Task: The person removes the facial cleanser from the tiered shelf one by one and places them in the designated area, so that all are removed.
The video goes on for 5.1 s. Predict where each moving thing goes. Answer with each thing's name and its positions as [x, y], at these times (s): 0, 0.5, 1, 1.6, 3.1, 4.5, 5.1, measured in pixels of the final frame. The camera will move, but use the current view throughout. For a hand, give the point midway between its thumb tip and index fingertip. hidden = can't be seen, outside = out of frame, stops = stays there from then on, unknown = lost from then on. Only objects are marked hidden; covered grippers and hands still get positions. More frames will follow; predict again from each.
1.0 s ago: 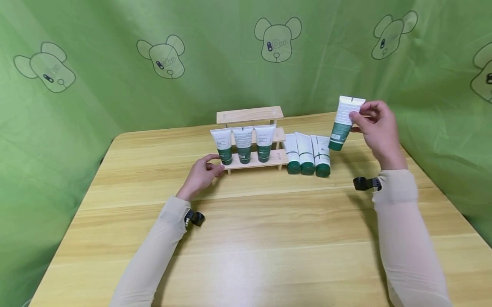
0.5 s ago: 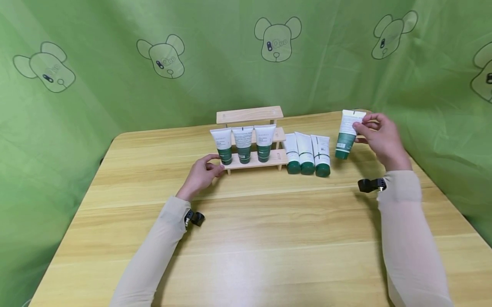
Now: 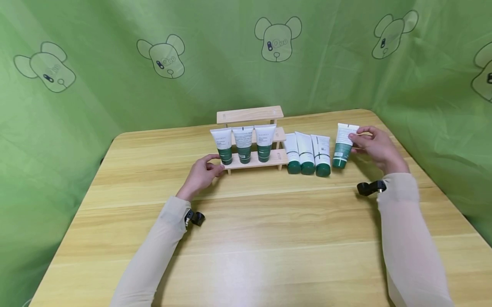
white and green cleanser tube: [344, 146] [340, 154] [338, 157] stops
white and green cleanser tube: [264, 143] [264, 143] [264, 143] [264, 143] [264, 143] [264, 142] [274, 136]
right hand: [361, 135] [356, 143] [353, 146] [351, 146] [344, 124] [280, 135] [290, 129]

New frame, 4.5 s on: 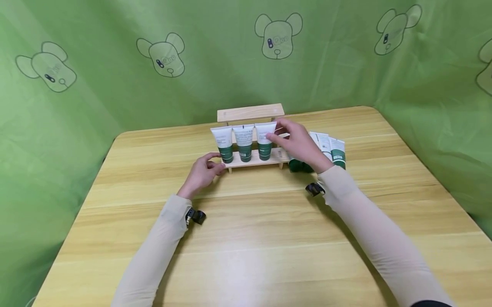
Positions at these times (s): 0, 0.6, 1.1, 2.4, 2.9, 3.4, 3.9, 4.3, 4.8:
white and green cleanser tube: [265, 141] [275, 134] [300, 133] [365, 132] [357, 142] [354, 147] [353, 153] [353, 157] [352, 157]
right hand: [280, 133] [291, 127] [316, 124] [384, 118] [374, 127] [370, 133] [369, 138] [367, 145] [365, 147]

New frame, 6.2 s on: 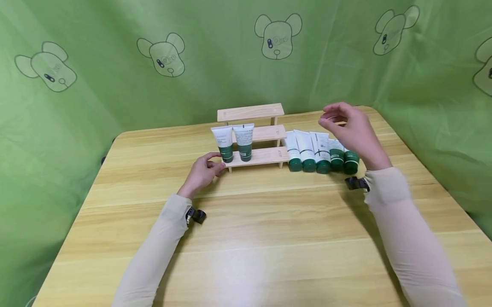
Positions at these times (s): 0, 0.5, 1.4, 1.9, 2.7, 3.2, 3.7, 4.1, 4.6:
white and green cleanser tube: [244, 142] [244, 142] [244, 142] [244, 142] [256, 140] [292, 135] [328, 133] [348, 131] [369, 134]
right hand: [332, 117] [301, 115] [266, 131] [261, 132] [273, 131] [309, 124] [347, 122] [368, 118] [389, 122]

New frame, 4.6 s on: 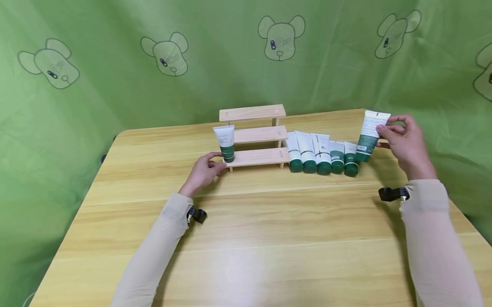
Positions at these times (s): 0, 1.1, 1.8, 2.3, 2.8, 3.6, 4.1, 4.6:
white and green cleanser tube: [371, 136] [371, 153] [367, 160] stops
right hand: [390, 125] [387, 143] [382, 151] [380, 153] [377, 142] [337, 124] [302, 125] [269, 131]

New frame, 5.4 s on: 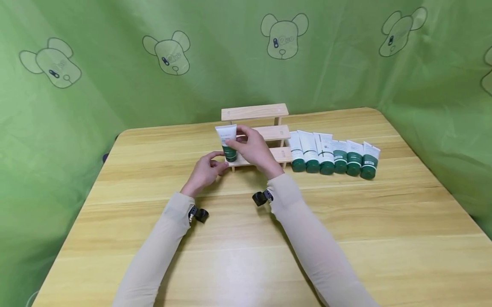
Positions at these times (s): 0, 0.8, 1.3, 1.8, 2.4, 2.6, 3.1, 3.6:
white and green cleanser tube: [228, 143] [239, 140] [263, 142] [296, 128] [364, 115] [377, 120] [395, 140] [388, 158]
right hand: [241, 135] [250, 132] [276, 139] [308, 119] [383, 105] [398, 108] [412, 130] [403, 150]

